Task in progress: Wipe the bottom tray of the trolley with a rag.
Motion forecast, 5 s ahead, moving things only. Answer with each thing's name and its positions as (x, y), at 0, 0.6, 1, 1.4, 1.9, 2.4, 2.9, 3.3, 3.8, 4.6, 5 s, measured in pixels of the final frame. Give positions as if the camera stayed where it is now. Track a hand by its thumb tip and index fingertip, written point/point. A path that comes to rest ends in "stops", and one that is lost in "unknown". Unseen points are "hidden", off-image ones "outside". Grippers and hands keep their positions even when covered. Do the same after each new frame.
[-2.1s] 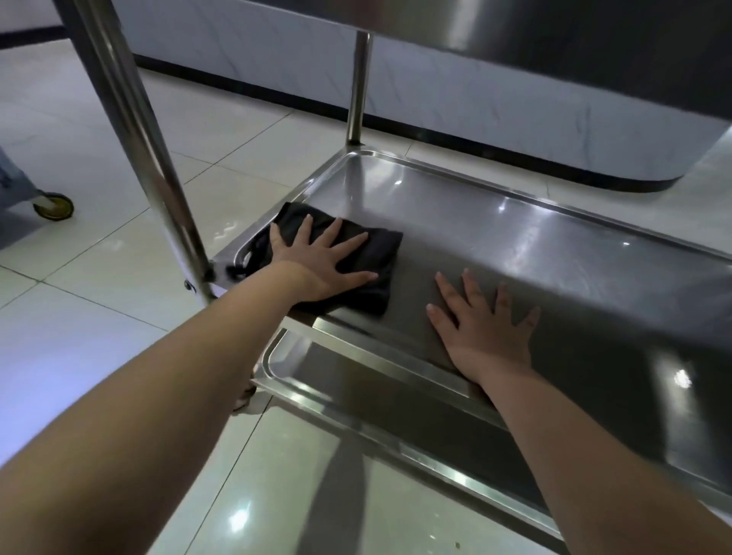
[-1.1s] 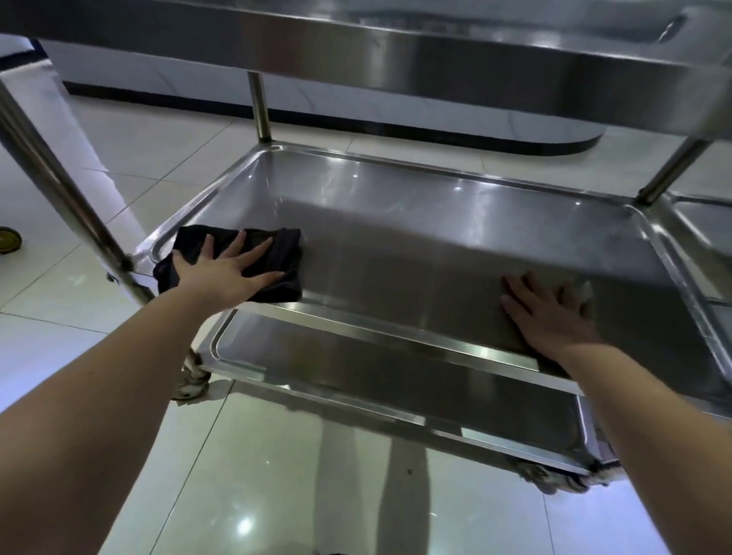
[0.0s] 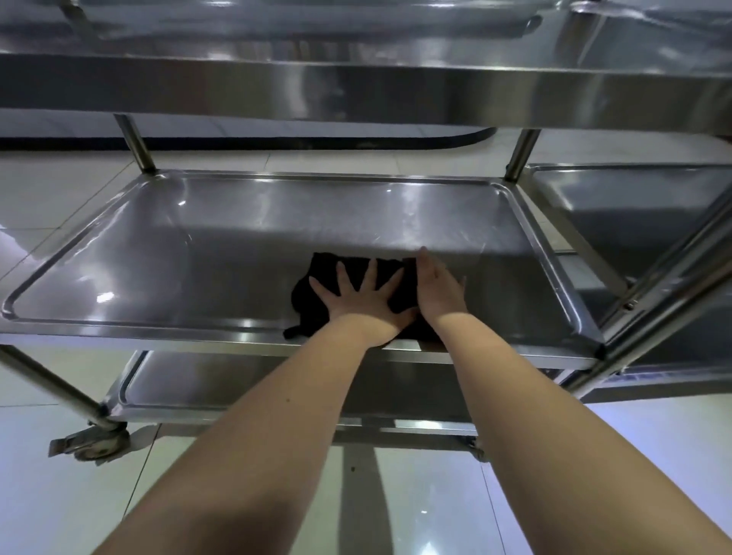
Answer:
black rag: (364, 295) (445, 292) (499, 259) (512, 293) (488, 290) (459, 290) (464, 295) (462, 295) (492, 349) (446, 431) (450, 387)
left hand: (416, 308)/(400, 271) (381, 268)/(378, 246) (396, 272)/(386, 247) (401, 264)/(391, 241) (397, 263)/(389, 241) (397, 262)/(392, 241) (394, 259)/(392, 243) (451, 269)/(449, 253) (444, 341)/(460, 324) (426, 404)/(433, 396) (401, 369)/(397, 349)
right hand: (421, 254)/(421, 252) (417, 283)/(419, 255) (460, 249)/(461, 227) (484, 288)/(478, 260) (456, 287)/(456, 259) (428, 288)/(431, 260) (426, 294)/(432, 267) (487, 281)/(484, 264) (536, 347)/(528, 334) (480, 421)/(471, 413) (432, 384)/(438, 357)

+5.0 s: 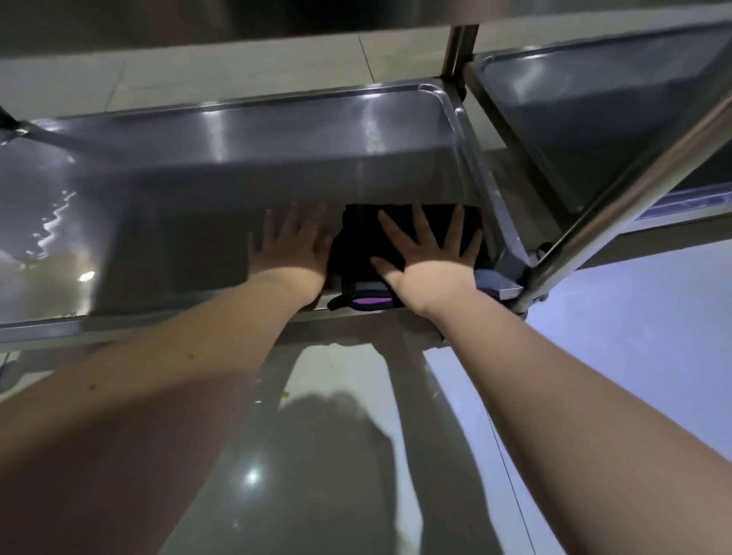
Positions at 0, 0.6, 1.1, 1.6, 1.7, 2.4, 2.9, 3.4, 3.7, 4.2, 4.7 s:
black rag: (408, 256) (384, 166) (391, 212) (424, 176) (395, 205) (447, 246) (426, 253) (367, 260) (342, 270) (299, 191) (254, 266)
left hand: (324, 241)/(319, 211) (310, 251)/(307, 214) (309, 250)/(305, 213) (311, 250)/(307, 214) (310, 250)/(307, 213) (308, 250)/(308, 215) (220, 266)/(219, 229) (223, 269)/(221, 231) (222, 272)/(218, 231) (219, 272)/(211, 231) (180, 257)/(166, 212)
right hand: (377, 256)/(385, 212) (348, 175)/(361, 146) (354, 218)/(361, 179) (385, 186)/(398, 156) (359, 215)/(369, 180) (413, 257)/(423, 221) (388, 265)/(400, 227) (351, 269)/(353, 229) (308, 285)/(312, 241) (266, 212)/(275, 178) (209, 288)/(216, 246)

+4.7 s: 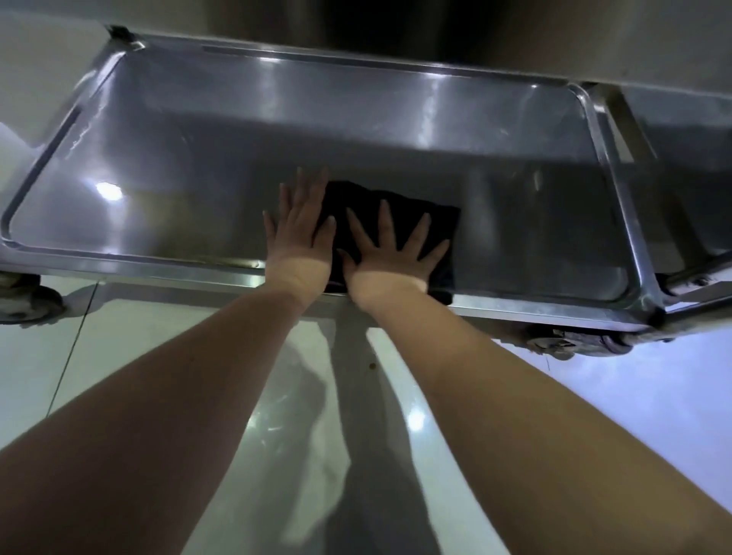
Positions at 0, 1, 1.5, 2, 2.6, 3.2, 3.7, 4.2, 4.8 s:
black rag: (387, 240) (332, 174) (301, 234) (280, 224) (191, 236) (213, 164) (162, 249) (214, 235) (113, 226)
left hand: (327, 219)/(322, 170) (392, 183)/(369, 146) (368, 239)/(349, 194) (335, 246)/(325, 198) (245, 250)/(230, 201) (270, 172)/(257, 137) (209, 258)/(200, 209) (268, 256)/(259, 204) (172, 239)/(159, 193)
right hand: (340, 253)/(351, 212) (407, 264)/(413, 226) (406, 263)/(413, 224) (403, 261)/(411, 223) (312, 226)/(322, 193) (295, 233)/(308, 195) (293, 235)/(306, 198) (301, 232)/(311, 200) (223, 227)/(226, 193)

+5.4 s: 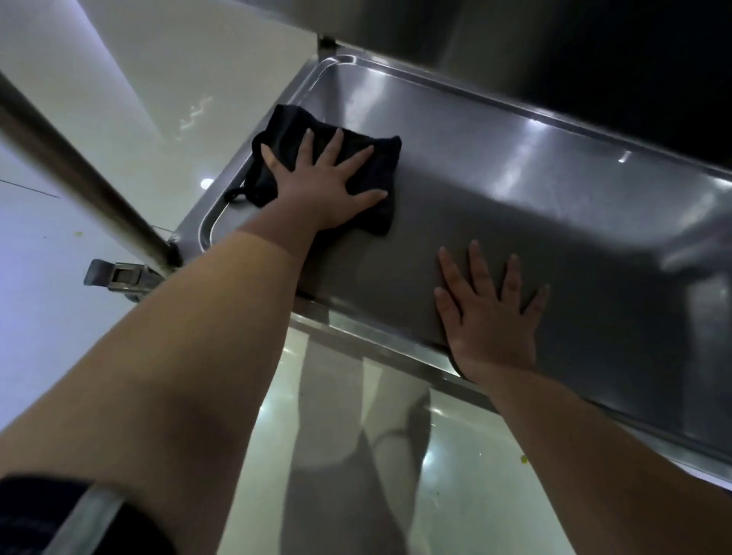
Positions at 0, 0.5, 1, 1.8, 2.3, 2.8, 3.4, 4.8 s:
black rag: (324, 168) (314, 275) (356, 234) (372, 283) (499, 306) (593, 337) (658, 372) outside
left hand: (383, 191)/(367, 148) (376, 301)/(364, 242) (418, 260)/(403, 208) (441, 312)/(424, 257) (558, 342)/(543, 281) (688, 383)/(670, 321) (642, 326)/(647, 278) (674, 342)/(665, 288)
right hand: (443, 290)/(448, 249) (444, 288)/(450, 247) (441, 279)/(447, 242) (647, 358)/(648, 316) (651, 356)/(653, 314) outside (651, 371)/(662, 324) outside

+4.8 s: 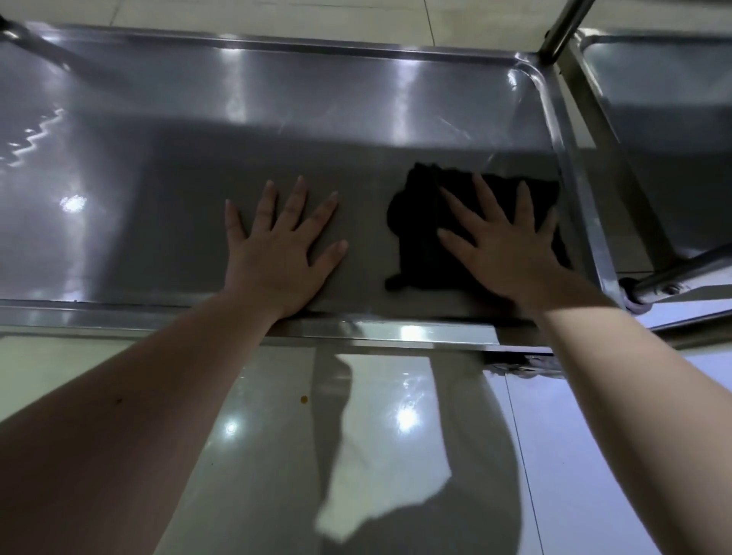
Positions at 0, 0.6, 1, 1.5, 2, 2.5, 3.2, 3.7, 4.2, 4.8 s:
black rag: (478, 229) (436, 269) (333, 290) (300, 186) (297, 260) (198, 165) (173, 257) (164, 258) (63, 254) (63, 204)
left hand: (341, 239)/(332, 189) (340, 235)/(336, 188) (203, 224)/(197, 180) (193, 215)/(188, 171) (65, 208)/(63, 171) (58, 205)/(56, 166) (53, 206)/(57, 166) (197, 254)/(191, 196) (95, 262)/(96, 199) (93, 196)/(81, 147)
right hand: (442, 229)/(447, 183) (390, 280)/(398, 231) (288, 296)/(288, 242) (251, 201)/(263, 161) (244, 274)/(246, 225) (142, 163)/(154, 128) (223, 224)/(237, 181) (226, 230)/(240, 181) (209, 249)/(218, 208) (131, 235)/(135, 195)

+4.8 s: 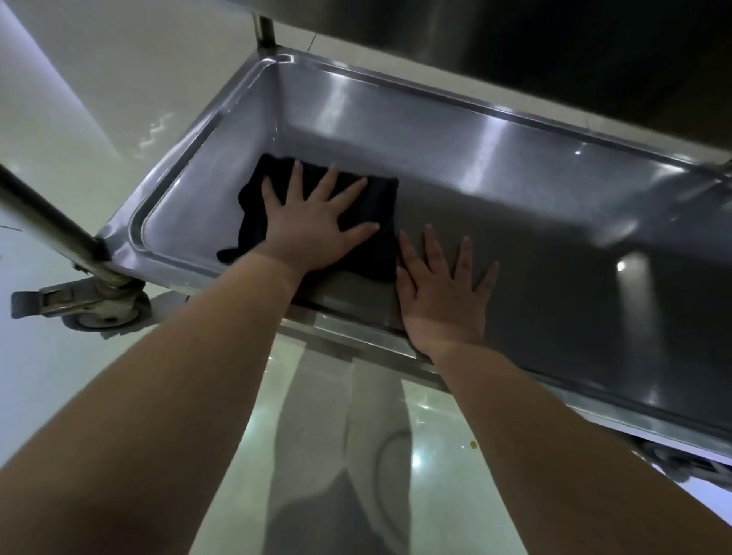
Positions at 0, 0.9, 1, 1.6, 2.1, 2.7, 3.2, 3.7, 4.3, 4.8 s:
black rag: (318, 217) (263, 190) (269, 159) (238, 246) (464, 331) (540, 370) hidden hidden hidden hidden
left hand: (374, 223)/(359, 176) (317, 195)/(305, 150) (320, 169)/(307, 130) (300, 255)/(276, 205) (529, 352)/(510, 294) (513, 347)/(527, 305) unknown
right hand: (401, 265)/(405, 229) (377, 272)/(376, 232) (377, 272)/(377, 231) (377, 270)/(375, 232) (539, 300)/(520, 268) (672, 379)/(644, 357) unknown

